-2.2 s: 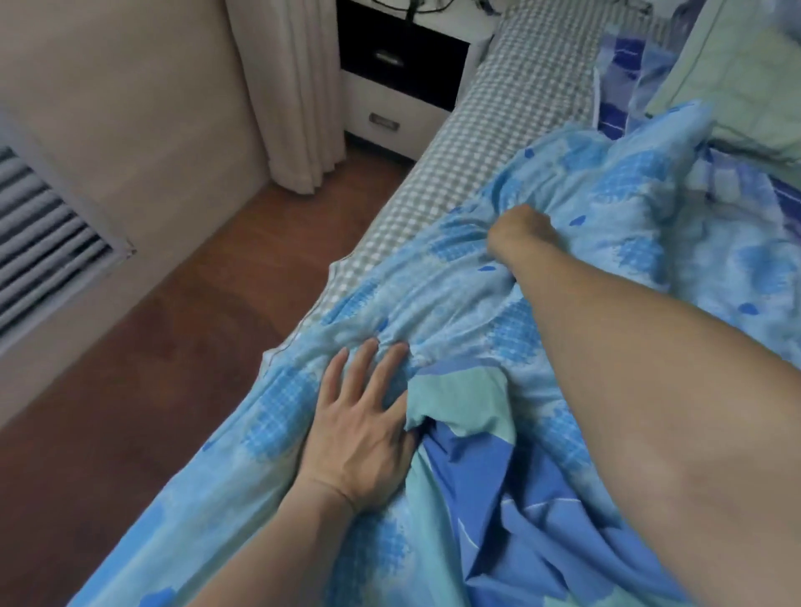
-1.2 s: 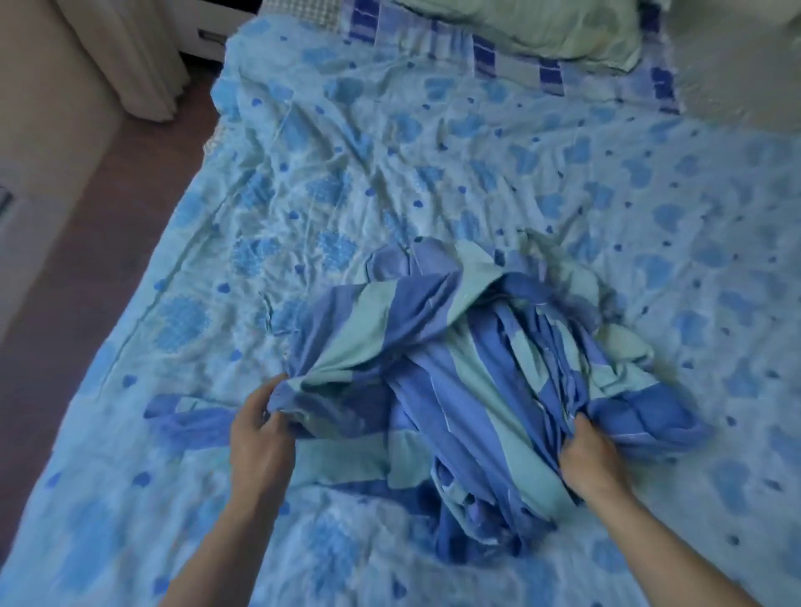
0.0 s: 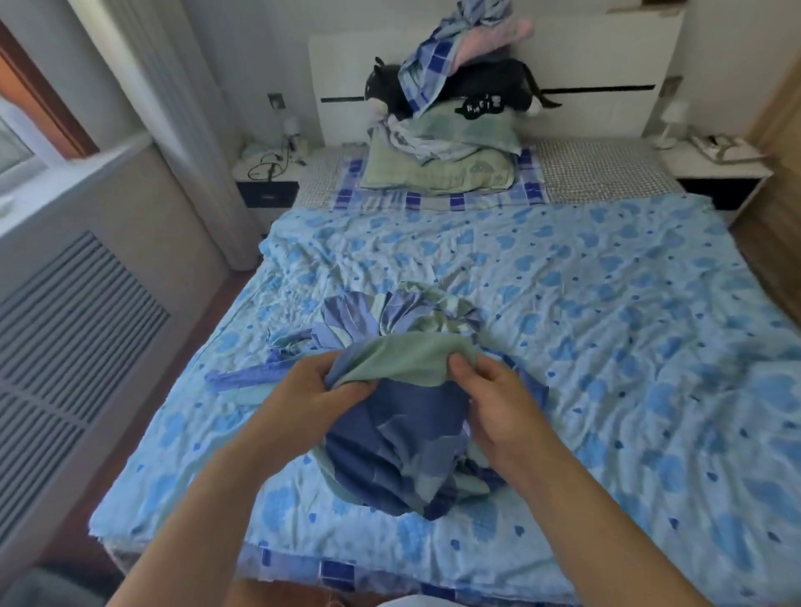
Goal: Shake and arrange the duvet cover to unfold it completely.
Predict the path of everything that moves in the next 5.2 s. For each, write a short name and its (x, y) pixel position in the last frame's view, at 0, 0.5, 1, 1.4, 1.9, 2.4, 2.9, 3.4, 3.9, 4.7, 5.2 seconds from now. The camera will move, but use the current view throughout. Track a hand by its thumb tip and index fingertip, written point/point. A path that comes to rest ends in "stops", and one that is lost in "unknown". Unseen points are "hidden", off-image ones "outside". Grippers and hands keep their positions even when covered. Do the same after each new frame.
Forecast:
blue and green striped duvet cover: (400, 394) (378, 451) (411, 460) (383, 462) (306, 485) (365, 441) (373, 450) (329, 462) (314, 454) (382, 445) (316, 346)
left hand: (372, 379)/(367, 385) (353, 419)/(373, 401) (379, 422)/(382, 408) (259, 384)/(269, 377) outside (124, 509)/(132, 501) outside (48, 563)/(44, 550) outside (268, 489)/(273, 479) unknown
right hand: (445, 349)/(427, 350) (391, 421)/(370, 417) (443, 422)/(423, 419) (399, 527)/(386, 449) (475, 403)/(469, 396) (444, 564)/(434, 560) outside (418, 567)/(411, 590) (381, 561)/(372, 571) unknown

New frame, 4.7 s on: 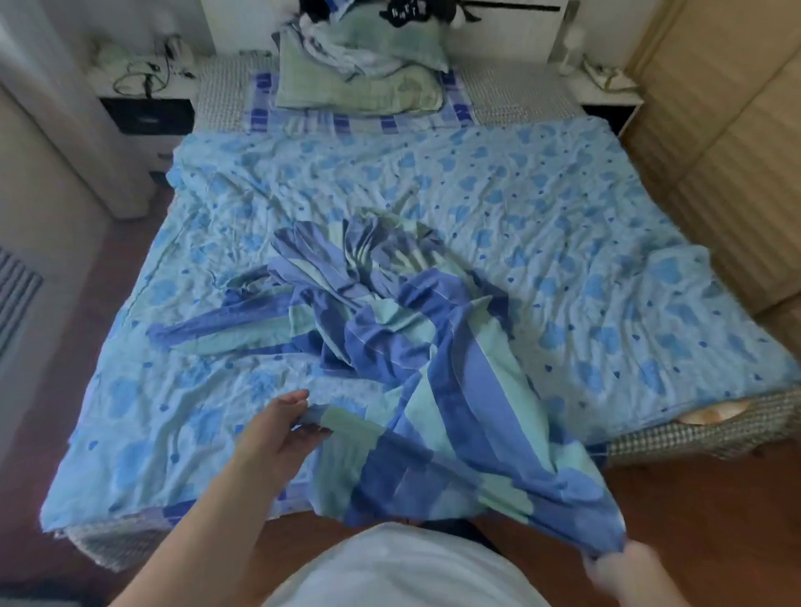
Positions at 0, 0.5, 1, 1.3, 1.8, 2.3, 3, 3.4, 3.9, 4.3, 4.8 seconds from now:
blue and green striped duvet cover: (407, 350) (385, 219) outside (359, 281) (339, 310) (368, 269) (352, 263) (318, 213) (313, 264) (302, 303) (315, 222)

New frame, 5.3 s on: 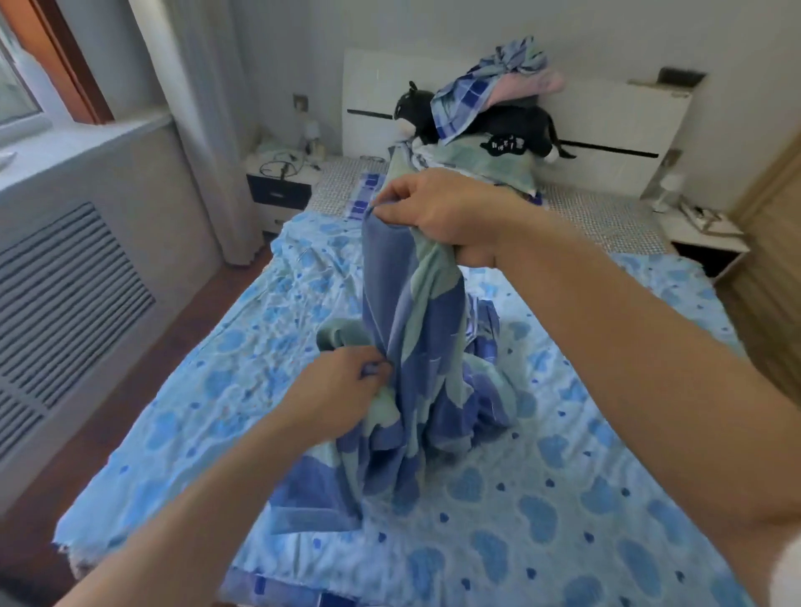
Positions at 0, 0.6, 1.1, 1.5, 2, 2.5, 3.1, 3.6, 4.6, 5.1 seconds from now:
blue and green striped duvet cover: (413, 375) (407, 381) (425, 349) (421, 388) (416, 388) (422, 409) (367, 465) (340, 463) (451, 519) outside
left hand: (389, 366)/(385, 381) (327, 309)/(316, 330) (315, 324)/(298, 342) (314, 355)/(311, 372) (292, 396)/(288, 412) (274, 411)/(276, 425) (384, 450)/(365, 468) (290, 446)/(310, 454) outside/(400, 602) outside
right hand: (378, 212)/(376, 220) (450, 417)/(445, 410) (514, 241)/(523, 218) (493, 422)/(484, 428) (452, 442)/(449, 439) (577, 478)/(569, 472) (393, 365)/(369, 369) (327, 515)/(349, 510) unknown

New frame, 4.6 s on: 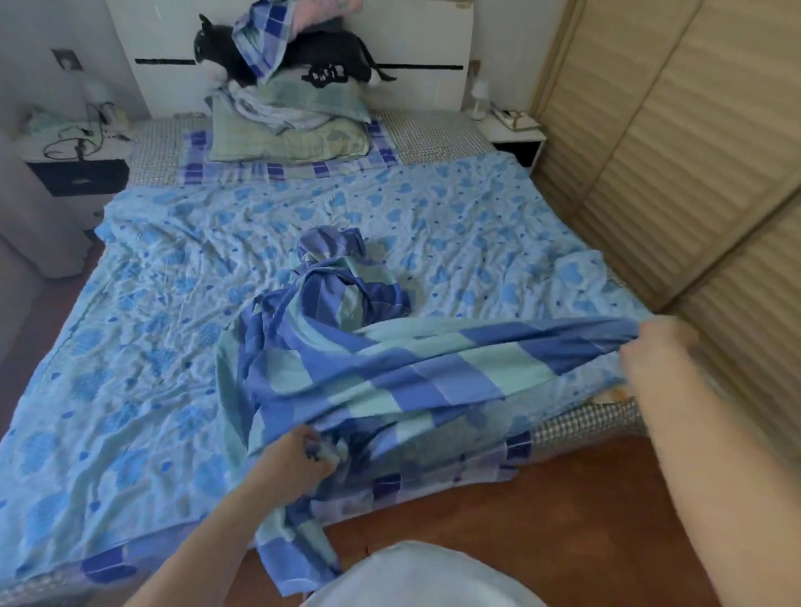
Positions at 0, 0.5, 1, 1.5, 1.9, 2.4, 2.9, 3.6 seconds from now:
blue and green striped duvet cover: (344, 369) (458, 412) (464, 434) (471, 457) (440, 462) (484, 456) (468, 455) (449, 468)
left hand: (328, 459)/(323, 442) (392, 531)/(382, 510) unknown

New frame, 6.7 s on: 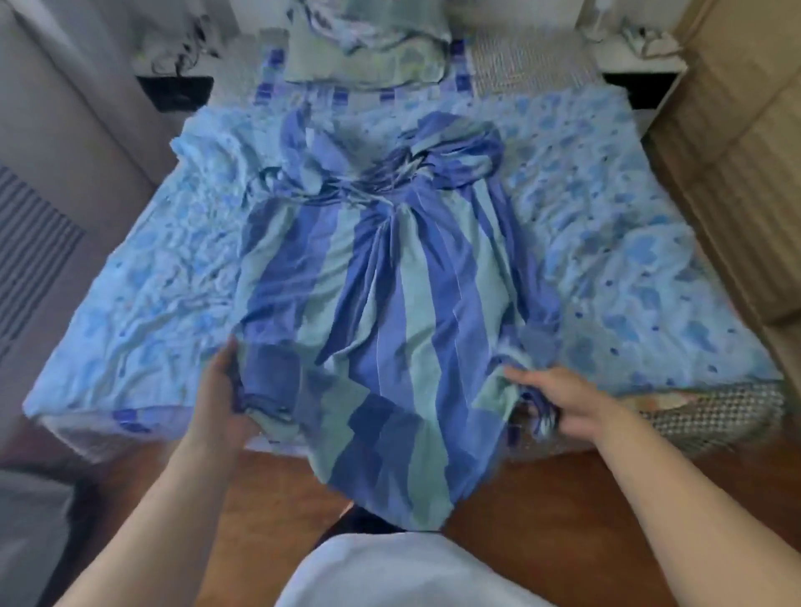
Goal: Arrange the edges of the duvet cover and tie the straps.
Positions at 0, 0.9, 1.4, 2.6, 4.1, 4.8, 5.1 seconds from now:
blue and green striped duvet cover: (394, 294) (415, 170) (430, 78) (451, 289) (392, 194) (402, 199) (402, 194)

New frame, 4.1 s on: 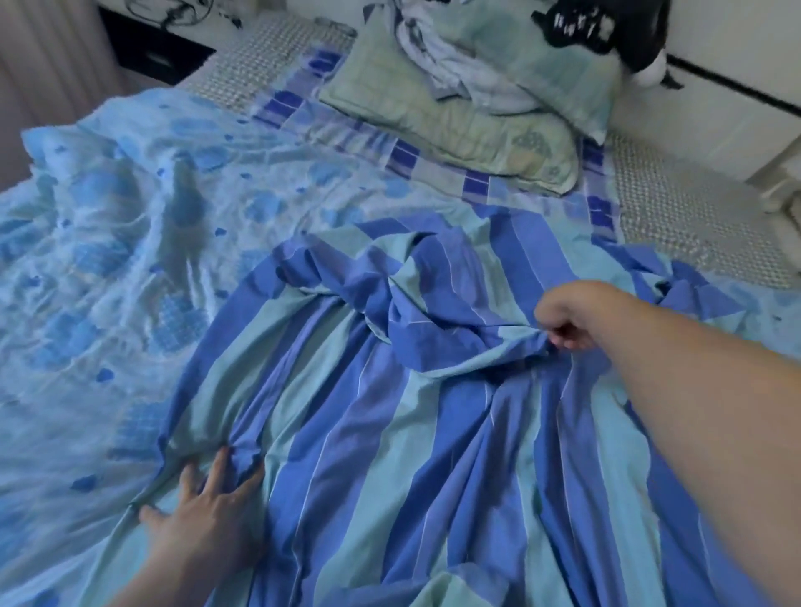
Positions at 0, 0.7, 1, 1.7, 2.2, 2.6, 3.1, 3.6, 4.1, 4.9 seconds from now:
blue and green striped duvet cover: (451, 413) (460, 404) (488, 475) (517, 572) (545, 601) (552, 599) outside (685, 549) outside hidden
left hand: (273, 526)/(266, 449) (269, 521)/(269, 452) (275, 524)/(258, 461) outside/(426, 587) outside/(571, 590) outside/(552, 598) outside outside outside unknown
right hand: (549, 318)/(540, 331) (535, 403)/(543, 391) (674, 542)/(682, 565) outside outside outside outside outside outside unknown

